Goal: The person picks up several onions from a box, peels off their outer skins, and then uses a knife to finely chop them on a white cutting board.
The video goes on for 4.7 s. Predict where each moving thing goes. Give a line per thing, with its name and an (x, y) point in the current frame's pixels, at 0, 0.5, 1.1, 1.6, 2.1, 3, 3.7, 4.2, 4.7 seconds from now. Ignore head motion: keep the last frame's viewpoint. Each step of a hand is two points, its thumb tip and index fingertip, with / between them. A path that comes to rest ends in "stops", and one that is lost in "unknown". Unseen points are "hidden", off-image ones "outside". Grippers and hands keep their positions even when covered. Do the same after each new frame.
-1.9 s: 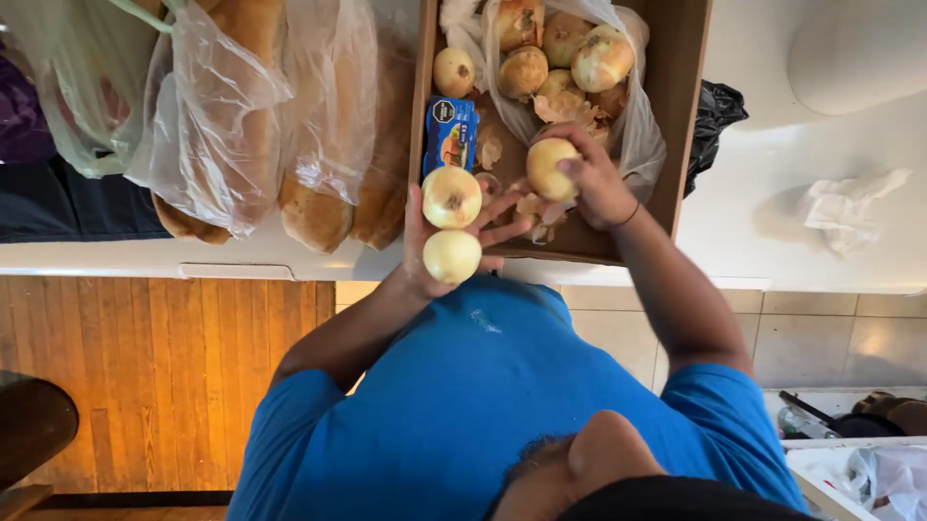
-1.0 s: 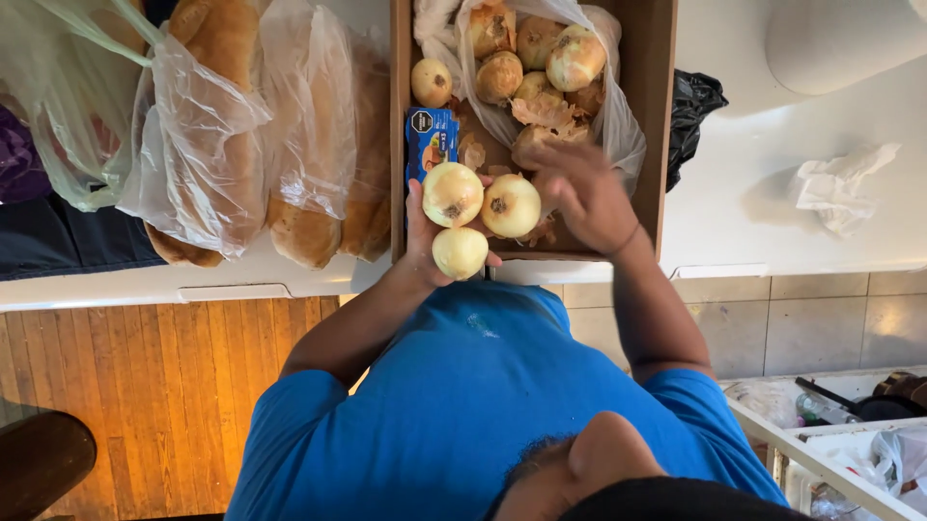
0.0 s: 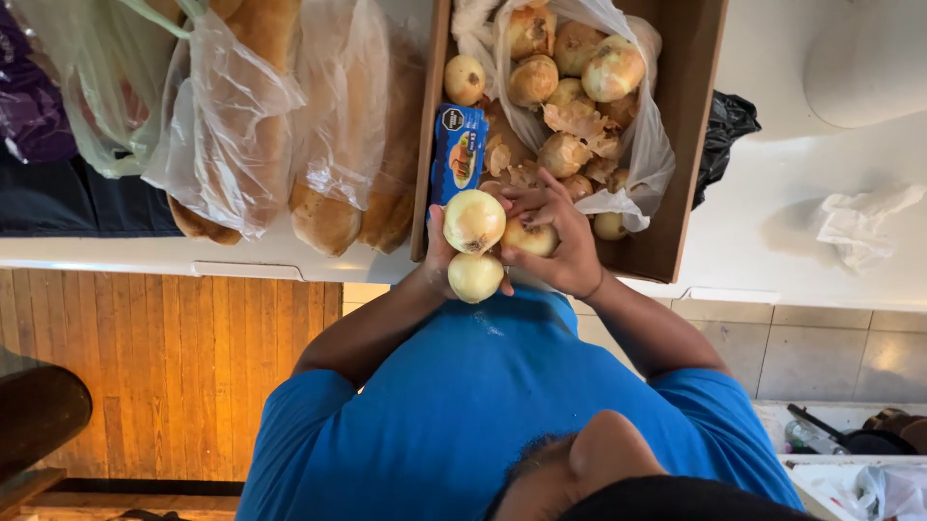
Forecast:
large pale yellow onion: (474, 221) (456, 249) (476, 215) (474, 261) (490, 286) (901, 471) outside outside outside
small pale onion: (475, 276) (446, 307) (460, 279) (461, 310) (463, 334) outside outside outside outside
yellow onion with brownish skin: (530, 237) (513, 277) (534, 221) (522, 283) (525, 312) (876, 502) outside outside outside
round yellow-white onion: (463, 80) (460, 63) (496, 274) (495, 318) (501, 346) outside outside outside outside
small yellow onion: (610, 224) (610, 224) (610, 224) (629, 245) (646, 263) outside outside outside outside
left hand: (426, 199)/(510, 197) (413, 224)/(493, 241) (442, 180)/(508, 190) (434, 220)/(518, 264) (462, 249)/(524, 298) outside/(919, 511) outside outside outside
right hand: (501, 252)/(532, 230) (445, 93)/(458, 44) (497, 305)/(473, 276) (603, 220)/(601, 207) (660, 270)/(643, 225) outside outside outside outside

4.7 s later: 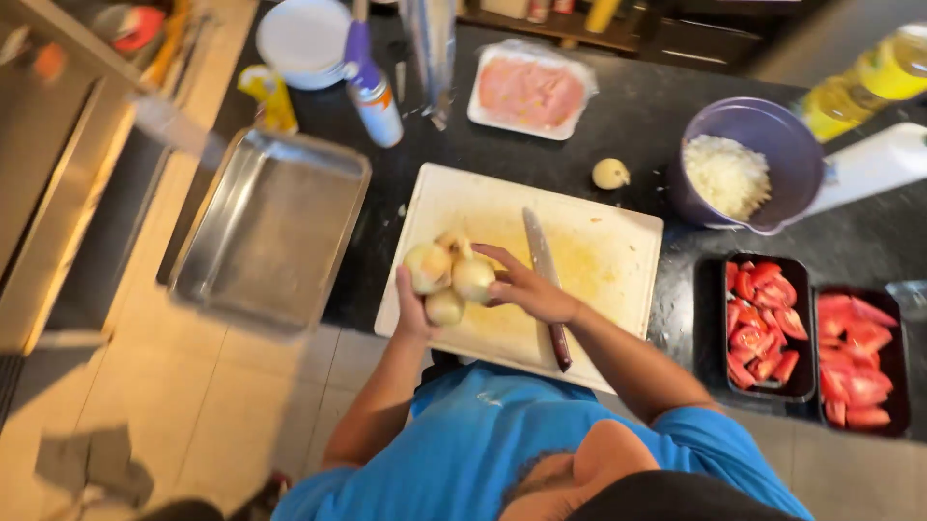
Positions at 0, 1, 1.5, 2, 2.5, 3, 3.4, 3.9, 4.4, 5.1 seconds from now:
large pale yellow onion: (427, 266) (459, 190) (472, 156) stops
small pale onion: (445, 307) (423, 145) stops
yellow onion with brownish skin: (453, 247) (451, 133) stops
round yellow-white onion: (474, 278) (520, 158) (538, 236) (538, 289) (515, 298) (532, 287) (527, 296) (535, 294) (524, 286) (512, 286)
kitchen knife with wooden handle: (546, 284) (543, 272) (602, 332) (594, 344) (616, 319) (592, 322) (572, 340) (551, 296) (628, 329) (559, 327)
left hand: (398, 261)/(439, 246) (522, 169)/(521, 138) (541, 259)/(525, 217) (543, 317)/(550, 302) (515, 321)/(506, 302) (535, 306)/(543, 275) (536, 314)/(535, 288) (538, 314)/(538, 288) (520, 305)/(542, 266) (506, 290)/(523, 275)
right hand: (485, 285)/(473, 241) (534, 305)/(549, 289) (591, 359)/(603, 344) (596, 370)/(598, 363) (612, 342)/(617, 343) (594, 346)/(598, 347) (576, 371)/(579, 373) (552, 327)/(559, 326) (625, 350)/(629, 355) (576, 355)/(579, 356)

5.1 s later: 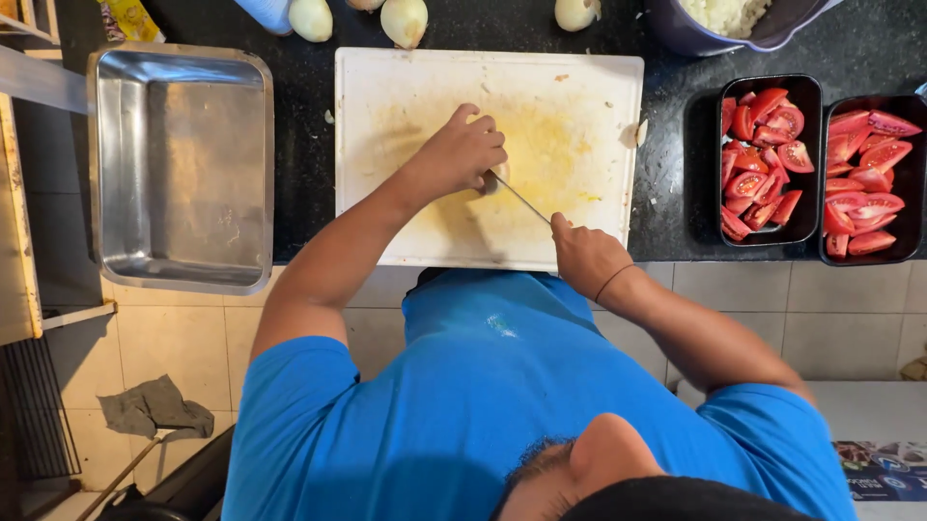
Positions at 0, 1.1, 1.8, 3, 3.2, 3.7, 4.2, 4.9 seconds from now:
round yellow-white onion: (482, 177) (475, 177) (496, 214) (547, 218) (555, 223) (563, 229) (557, 209) (542, 222)
kitchen knife with wooden handle: (539, 214) (606, 169) (596, 162) stops
left hand: (477, 182)/(492, 162) (496, 194)/(474, 146) (465, 196)/(487, 195) (568, 255)/(534, 195) (576, 261)/(541, 198) (581, 271)/(556, 200) (582, 233)/(548, 171) (552, 208)/(553, 189)
right hand: (562, 241)/(565, 240) (607, 217)/(616, 197) (523, 220)/(530, 217) (574, 223)/(577, 231) (580, 237)/(591, 234) (588, 240)/(597, 249) (589, 228)/(588, 232) (560, 220)/(563, 227)

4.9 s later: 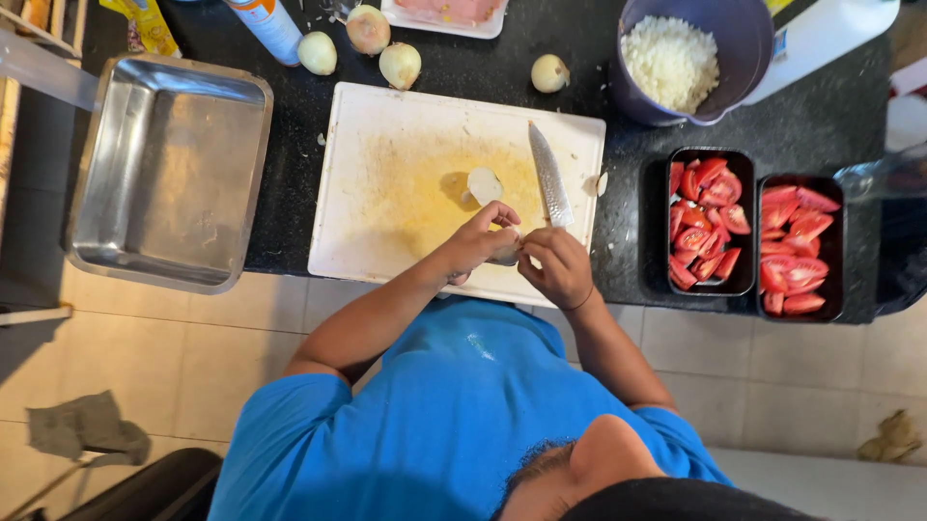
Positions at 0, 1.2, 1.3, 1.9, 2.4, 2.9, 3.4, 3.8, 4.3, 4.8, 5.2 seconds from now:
round yellow-white onion: (504, 246) (500, 205) (502, 203) (497, 208) (505, 219) (514, 236) (513, 241) (513, 242) (514, 235) (502, 214) (512, 221)
left hand: (515, 236)/(518, 220) (492, 187)/(496, 180) (498, 193)/(495, 182) (480, 178)/(496, 182) (505, 229)/(508, 197) (521, 268)/(521, 228) (518, 276)/(523, 239) (518, 275)/(523, 240) (525, 267)/(520, 221) (482, 191)/(507, 187) (502, 217)/(526, 201)
right hand: (518, 242)/(520, 248) (497, 242)/(525, 220) (507, 231)/(524, 227) (559, 208)/(563, 218) (548, 240)/(553, 224) (531, 246)/(544, 234) (522, 257)/(542, 242) (521, 259)/(535, 254) (532, 237)/(536, 242) (623, 202)/(631, 177) (625, 228)/(620, 173)

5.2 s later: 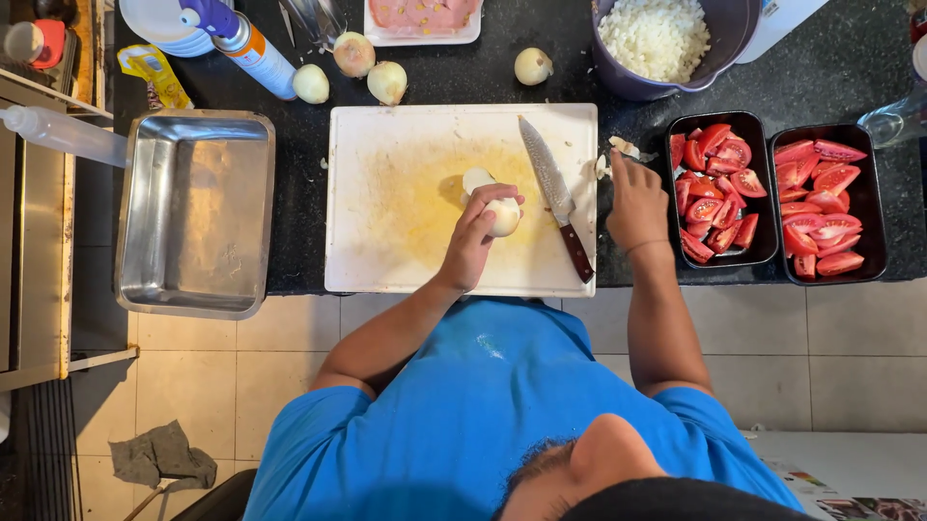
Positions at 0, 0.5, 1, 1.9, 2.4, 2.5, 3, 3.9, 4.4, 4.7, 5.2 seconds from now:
round yellow-white onion: (501, 216) (516, 230) (513, 234) (495, 209) (507, 221) (513, 223) (505, 221) (503, 214) (507, 212) (508, 213) (515, 195)
left hand: (490, 212)/(513, 194) (510, 227)/(532, 196) (509, 228)/(530, 196) (480, 185)/(499, 177) (507, 213)/(512, 197) (514, 223)/(516, 202) (506, 218)/(505, 204) (513, 201)/(498, 194) (525, 195)/(505, 194) (526, 195)/(502, 192) (521, 171)/(510, 176)
right hand: (628, 208)/(615, 154) (513, 248)/(520, 219) (514, 253)/(530, 240) (525, 251)/(523, 255) (520, 247)/(534, 215) (505, 242)/(523, 220) (507, 241)/(522, 241) (515, 227)/(514, 222) (523, 219)/(526, 217) (527, 211)/(526, 209) (540, 209)/(538, 210)

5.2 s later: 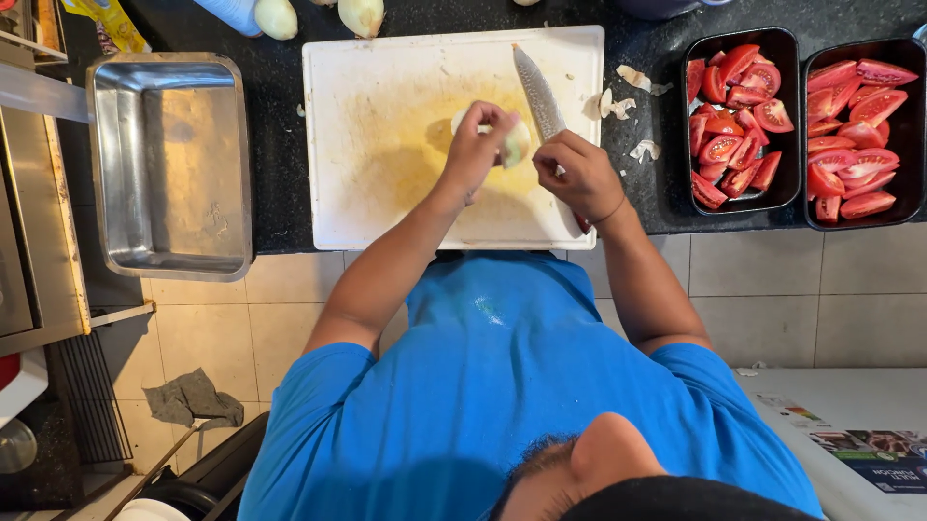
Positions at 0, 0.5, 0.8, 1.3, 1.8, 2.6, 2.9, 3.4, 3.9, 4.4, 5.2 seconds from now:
round yellow-white onion: (511, 142) (525, 150) (540, 164) (537, 190) (532, 191) (499, 148) (502, 159) (512, 169) (506, 151) (391, 125) (350, 181)
left hand: (517, 113)/(506, 120) (506, 112)/(526, 114) (529, 148)/(534, 133) (538, 196)/(535, 175) (537, 201)/(528, 182) (474, 144)/(487, 119) (475, 140)/(489, 147) (478, 155)/(502, 160) (496, 168)/(496, 128) (413, 119)/(388, 111) (375, 178)/(373, 174)
right hand: (540, 157)/(536, 158) (620, 127)/(620, 118) (551, 198)/(573, 177) (550, 210)/(571, 195) (555, 204)/(567, 195) (606, 160)/(609, 150) (570, 176)/(573, 166) (520, 189)/(536, 184) (523, 178)/(540, 168) (583, 156)/(604, 107) (525, 181)/(521, 180)

